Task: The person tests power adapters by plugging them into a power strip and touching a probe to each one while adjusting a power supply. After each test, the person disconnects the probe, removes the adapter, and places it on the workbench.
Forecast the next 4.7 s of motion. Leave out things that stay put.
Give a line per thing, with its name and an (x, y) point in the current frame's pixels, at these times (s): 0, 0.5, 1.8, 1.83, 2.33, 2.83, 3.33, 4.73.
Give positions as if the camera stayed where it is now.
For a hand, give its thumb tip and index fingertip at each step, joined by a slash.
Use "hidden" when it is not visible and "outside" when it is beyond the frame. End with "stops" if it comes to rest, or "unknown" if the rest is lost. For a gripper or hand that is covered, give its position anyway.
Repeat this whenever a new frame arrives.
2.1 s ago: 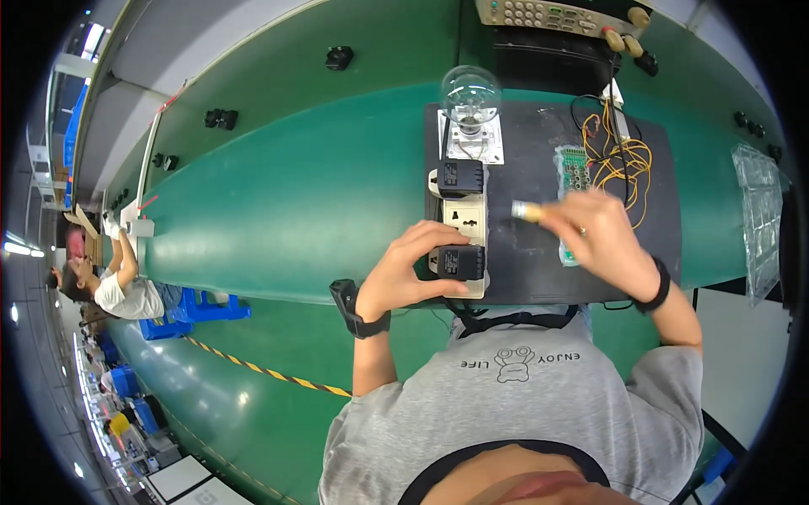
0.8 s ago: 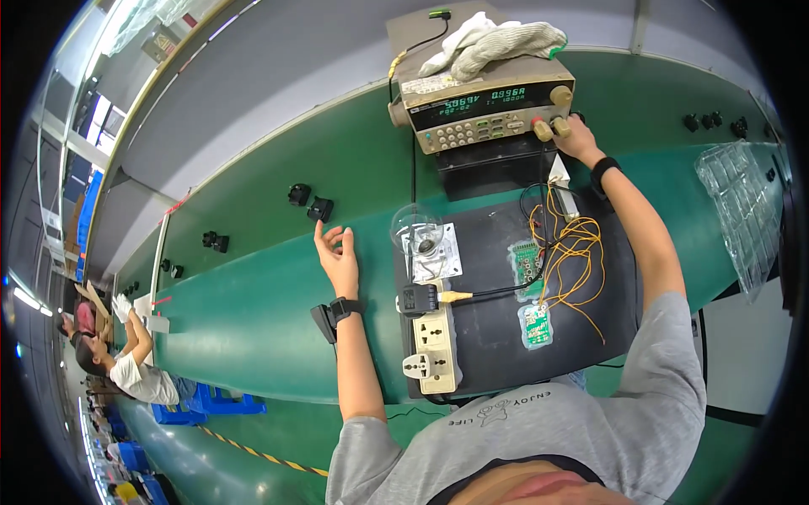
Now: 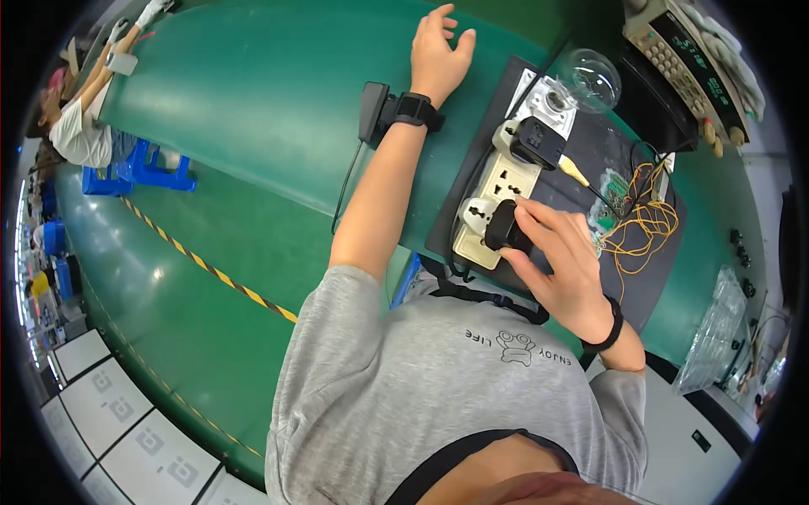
yellow-tipped test probe: (571, 169) (571, 169) (530, 243) (531, 242) (540, 245) (540, 245) (540, 245) (565, 167)
black power adapter: (537, 141) (537, 141) (463, 24) (458, 21) outside stops
black power adapter: (506, 227) (492, 215) (502, 224) (502, 224) (502, 224) (502, 224) (502, 224) (448, 225)
black power adapter: hidden hidden hidden hidden hidden hidden (658, 174) (535, 143)
left hand: (470, 33)/(447, 7) (507, 29)/(505, 22) (489, 32)/(472, 7) (487, 27)/(466, 4) (465, 42)/(441, 3) (479, 50)/(470, 26) (483, 44)/(473, 22) (484, 272)/(500, 207)
right hand: (511, 258)/(519, 213) (508, 252)/(505, 204) (534, 261)/(543, 247) (531, 260)/(541, 246) (683, 181)/(692, 175) (692, 145)/(707, 140) (648, 199)/(687, 158) (568, 179)/(568, 169)

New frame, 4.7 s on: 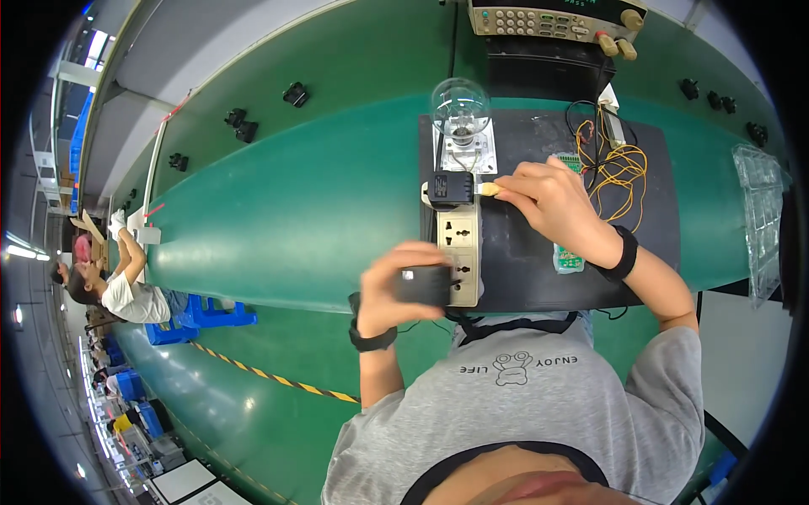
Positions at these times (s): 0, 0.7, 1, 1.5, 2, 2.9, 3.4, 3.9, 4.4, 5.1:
black power adapter: (423, 285) (254, 120) stops
black power adapter: (689, 88) (689, 88) (676, 75) (665, 107) (433, 277) (451, 271) stops
left hand: (451, 313)/(440, 258) (378, 117)/(341, 103) (385, 125)/(360, 104) (384, 118)/(356, 102) (395, 121)/(373, 108) (390, 128)/(378, 117) (392, 129)/(381, 118) (395, 127)/(386, 119) (394, 132)/(385, 123) (387, 128)/(379, 119)
right hand: (505, 194)/(502, 185) (661, 100)/(673, 90) (662, 81)/(680, 79) (664, 120)/(675, 86) (483, 286)/(449, 255) (495, 204)/(495, 191) (505, 199)/(501, 186) (493, 198)/(488, 184) (496, 203)/(502, 174) (501, 209)/(502, 195)

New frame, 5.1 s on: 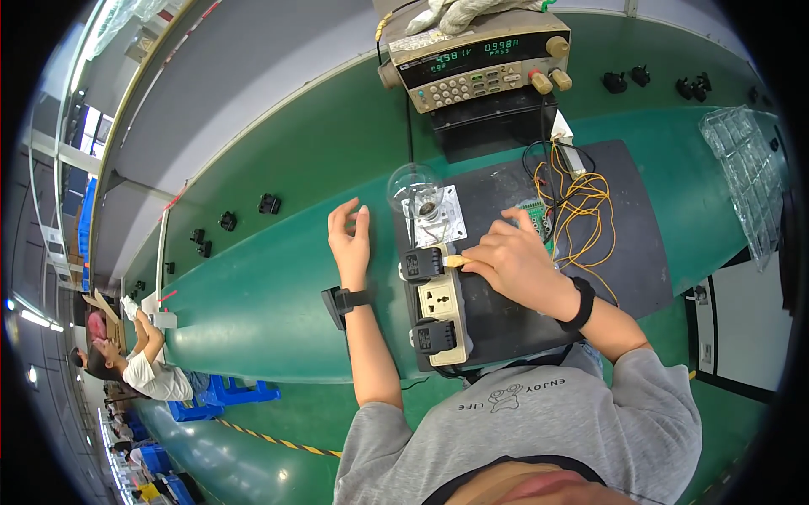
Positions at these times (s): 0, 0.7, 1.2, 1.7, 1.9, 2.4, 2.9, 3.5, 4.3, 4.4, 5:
yellow-tipped test probe: (455, 261) (470, 328) (470, 322) (470, 322) (470, 322) (470, 322) (470, 322) (470, 322) (463, 326) stops
black power adapter: (422, 264) (413, 264) (417, 257) (334, 228) (333, 212) (340, 171) (272, 193) stops
black power adapter: (614, 82) (614, 82) (614, 82) (614, 82) (575, 65) (602, 83) (473, 245) (387, 279) (419, 260) stops
left hand: (364, 210)/(356, 202) (438, 283)/(433, 242) (431, 278)/(425, 241) (336, 236)/(318, 205) (342, 218)/(321, 211) (346, 179)/(317, 174) (364, 201)/(337, 194) (355, 201)/(334, 195) (357, 207)/(342, 200) stops
right hand: (472, 268)/(471, 254) (492, 329)/(486, 319) (517, 291)/(514, 257) (604, 105)/(594, 66) (584, 94)/(563, 59) (605, 100)/(600, 89) (538, 237)/(520, 193) (446, 270)/(433, 239) (473, 335)/(469, 317) stops

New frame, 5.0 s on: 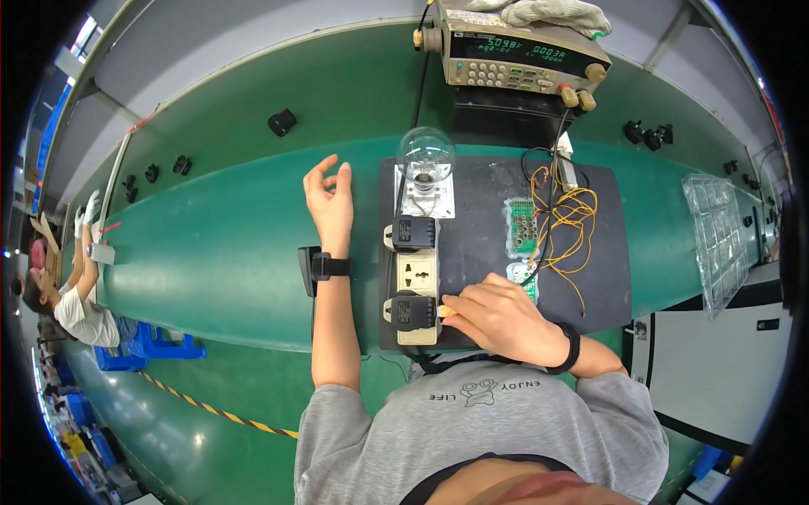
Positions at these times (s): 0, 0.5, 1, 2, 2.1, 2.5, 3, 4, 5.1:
yellow-tipped test probe: (446, 311) (446, 314) (451, 234) (451, 235) (451, 235) (451, 235) (451, 235) (451, 235) (450, 312)
black power adapter: (413, 312) (413, 312) (413, 312) (337, 349) (295, 306) (262, 113) stops
black power adapter: (413, 232) (413, 232) (413, 232) (413, 232) (413, 232) (413, 232) (413, 232) (413, 232) (360, 172)
black power adapter: hidden hidden hidden hidden hidden (629, 158) (478, 275) (405, 310) (412, 311)
left hand: (345, 166)/(334, 159) (346, 168)/(336, 161) (342, 164)/(333, 157) (353, 354)/(329, 323) (313, 294)/(286, 263) (325, 135)/(300, 132) (336, 171)/(325, 164) (381, 179)/(367, 165) (380, 181)/(354, 167)
right hand: (449, 323)/(451, 306) (457, 325)/(454, 309) (466, 241)/(460, 226) (546, 115)/(540, 87) (551, 120)/(553, 93) (631, 148)/(621, 139) (497, 304)/(480, 237) (442, 324)/(423, 304) (471, 317)/(465, 303)

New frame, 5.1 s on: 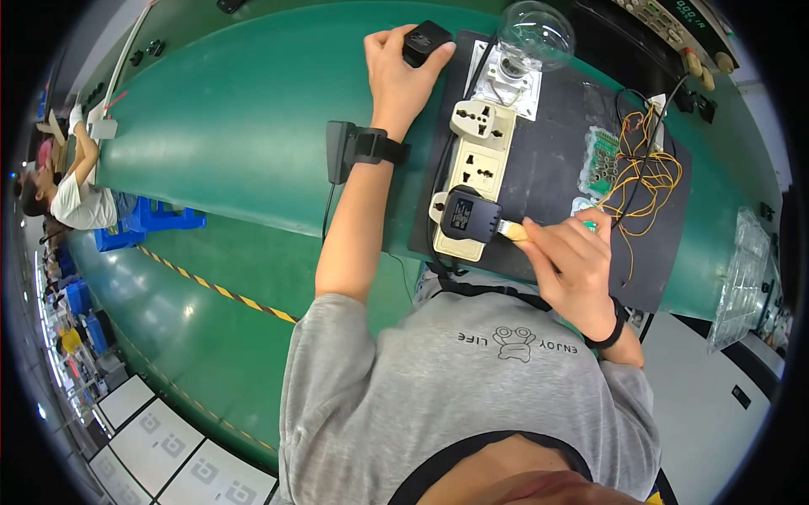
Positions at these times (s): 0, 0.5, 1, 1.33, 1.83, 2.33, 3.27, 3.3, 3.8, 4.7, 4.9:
yellow-tipped test probe: (513, 230) (521, 227) (521, 227) (521, 227) (521, 227) (521, 227) (521, 227) (521, 227) (526, 203) (536, 128) (528, 136)
black power adapter: (426, 42) (382, 4) outside stops
black power adapter: (469, 216) (469, 216) (469, 216) (469, 216) (469, 216) (469, 216) (469, 216) (469, 216) (465, 213) (392, 25) (359, 14)
black power adapter: hidden hidden hidden (661, 104) (654, 96) (704, 132) (492, 113) (490, 114) (500, 122) stops
black power adapter: hidden hidden hidden (703, 135) (697, 165) stops
black power adapter: hidden hidden hidden (692, 144) (678, 173) stops
left hand: (453, 54)/(422, 32) (407, 1)/outside (411, 1)/outside outside outside (383, 17)/(341, 9) (443, 23)/(415, 3) (443, 23)/(416, 3) (474, 233)/(476, 190) (414, 48)/(396, 19) (384, 14)/(360, 1)
right hand: (528, 242)/(529, 224) (670, 137)/(676, 128) (659, 60)/(667, 69) (672, 106)/(669, 117) (668, 135)/(675, 101) (699, 143)/(707, 119) (503, 143)/(473, 86) (501, 146)/(472, 88) (552, 214)/(544, 203) (541, 137)/(540, 130) (542, 161)/(549, 129)

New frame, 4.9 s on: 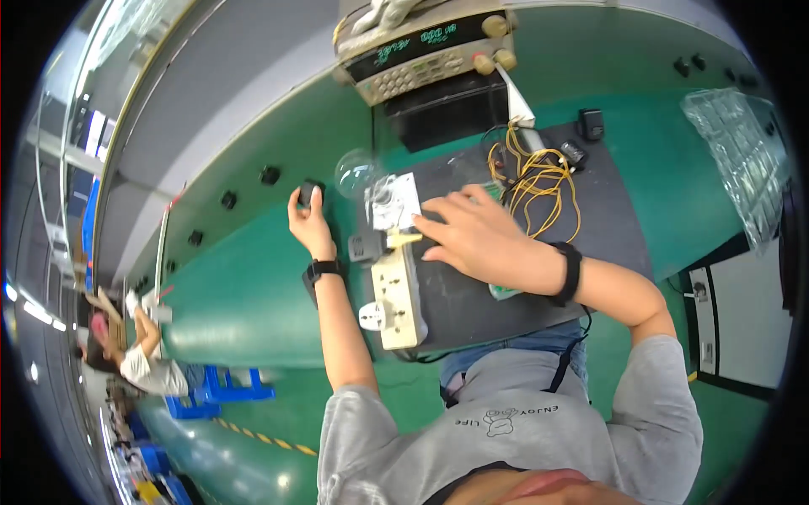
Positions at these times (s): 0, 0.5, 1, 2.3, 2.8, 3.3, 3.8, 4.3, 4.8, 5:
yellow-tipped test probe: (403, 239) (410, 235) (410, 235) (410, 234) (425, 303) (423, 306) (412, 307) (420, 305) stops
black power adapter: (310, 193) (244, 208) stops
black power adapter: (367, 246) (367, 246) (367, 246) (374, 238) (373, 239) (300, 212) (326, 192) (324, 143) stops
black power adapter: (590, 124) (599, 117) (499, 172) (378, 311) stops
black power adapter: (573, 154) (573, 154) (573, 154) (573, 154) (573, 154) (573, 154) (573, 154) (586, 154) (609, 183) (610, 182)
left hand: (316, 192)/(300, 188) (337, 182)/(325, 174) (342, 187)/(332, 179) (395, 253)/(390, 220) (388, 254)/(381, 219) (307, 232)/(289, 196) (333, 189)/(317, 187) (357, 190)/(323, 168) (350, 187)/(324, 172) (351, 188)/(325, 176)
right hand: (434, 247)/(421, 222) (618, 139)/(589, 109) (507, 202)/(495, 151) (420, 230)/(414, 206) (444, 306)/(439, 291) (442, 313)/(436, 298) (432, 318)/(422, 297) (599, 178)/(572, 143) (616, 196)/(609, 178) (596, 174)/(614, 173)

